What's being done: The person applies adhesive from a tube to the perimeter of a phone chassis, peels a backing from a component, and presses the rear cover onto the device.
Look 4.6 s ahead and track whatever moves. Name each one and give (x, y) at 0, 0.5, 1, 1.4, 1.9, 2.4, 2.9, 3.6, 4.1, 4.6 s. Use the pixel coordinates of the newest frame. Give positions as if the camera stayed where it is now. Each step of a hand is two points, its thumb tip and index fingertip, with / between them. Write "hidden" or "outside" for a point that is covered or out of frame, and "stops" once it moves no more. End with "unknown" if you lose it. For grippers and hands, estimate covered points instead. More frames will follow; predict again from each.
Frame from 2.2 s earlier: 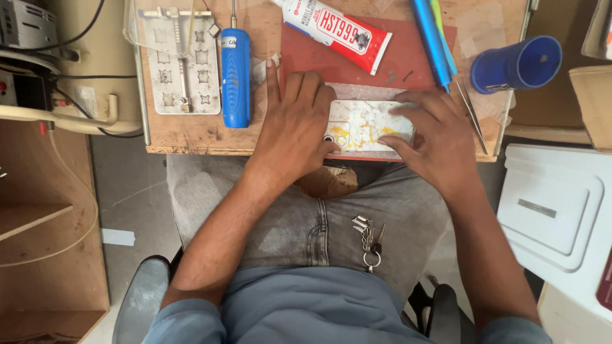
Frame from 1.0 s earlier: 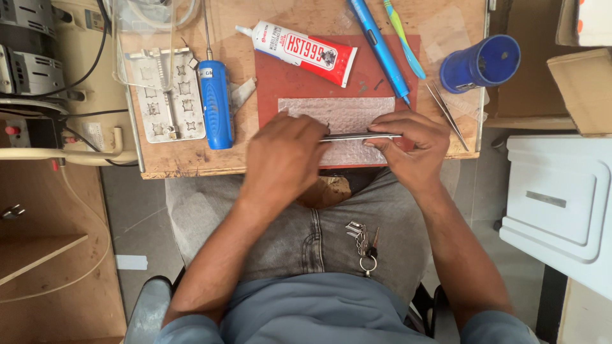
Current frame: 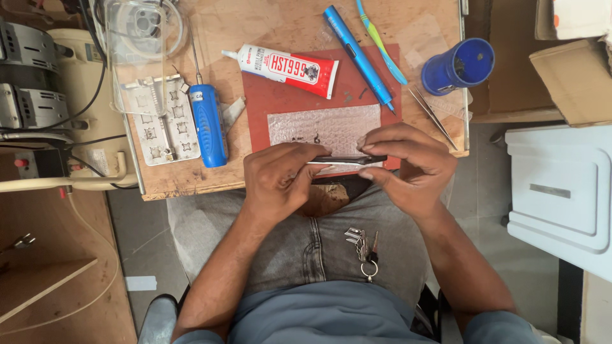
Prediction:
phone with white and yellow marbled back: (338, 161) (339, 164) (335, 162) (335, 161) (310, 153) (324, 155) (339, 160) (326, 146) stops
left hand: (318, 163)/(323, 151) (312, 164)/(323, 151) (316, 162)/(316, 151) (318, 163)/(314, 152) (301, 153)/(305, 139) (317, 156)/(316, 145) (325, 171)/(322, 160) (312, 146)/(309, 125) (306, 148)/(311, 125) (303, 176)/(312, 154)
right hand: (360, 171)/(371, 146) (359, 174)/(372, 150) (362, 172)/(371, 149) (356, 172)/(368, 151) (341, 171)/(349, 161) (346, 169)/(351, 160) (353, 161)/(353, 150) (361, 143)/(373, 140) (356, 143)/(378, 124) (342, 164)/(342, 149)

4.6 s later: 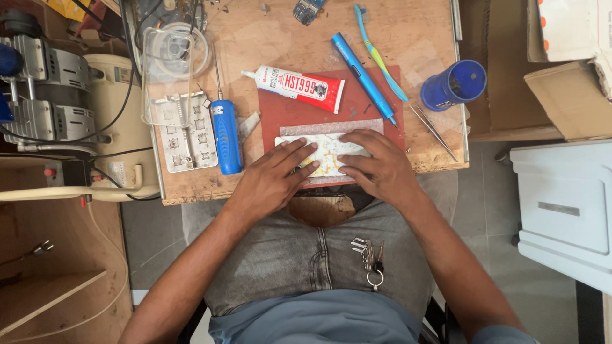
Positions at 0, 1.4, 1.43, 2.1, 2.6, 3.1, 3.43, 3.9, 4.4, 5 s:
small metal phone component: hidden hidden hidden hidden hidden hidden hidden hidden outside (299, 119)
left hand: (307, 184)/(315, 164) (310, 196)/(317, 161) (311, 196)/(317, 161) (310, 198)/(313, 157) (307, 201)/(311, 157) (305, 202)/(309, 159) (305, 203)/(308, 158) (307, 204)/(309, 159) (301, 200)/(304, 159) (293, 118)/(294, 105)
right hand: (343, 172)/(342, 159) (347, 182)/(344, 156) (347, 183)/(344, 156) (293, 38)/(290, 20) outside outside outside outside outside (305, 119)/(306, 106)

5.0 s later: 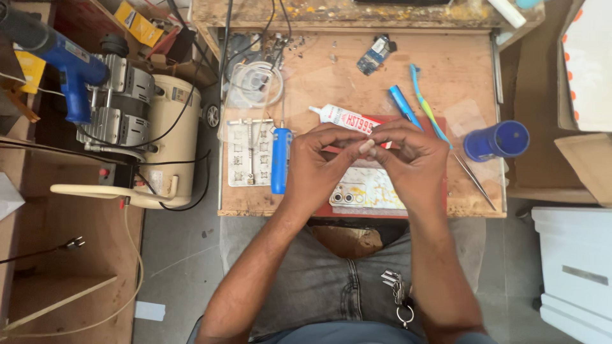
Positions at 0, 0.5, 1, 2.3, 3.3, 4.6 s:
small metal phone component: (369, 146) (391, 169) (390, 176) (350, 145) stops
left hand: (363, 145)/(364, 134) (386, 165)/(391, 158) (386, 171)/(388, 169) (349, 140)/(342, 141) (348, 217)/(348, 181) (338, 213)/(352, 179)
right hand: (368, 148)/(372, 136) (393, 169)/(403, 151) (392, 181)/(399, 167) (426, 150)/(431, 137) (381, 192)/(381, 174) (379, 209)/(379, 185)

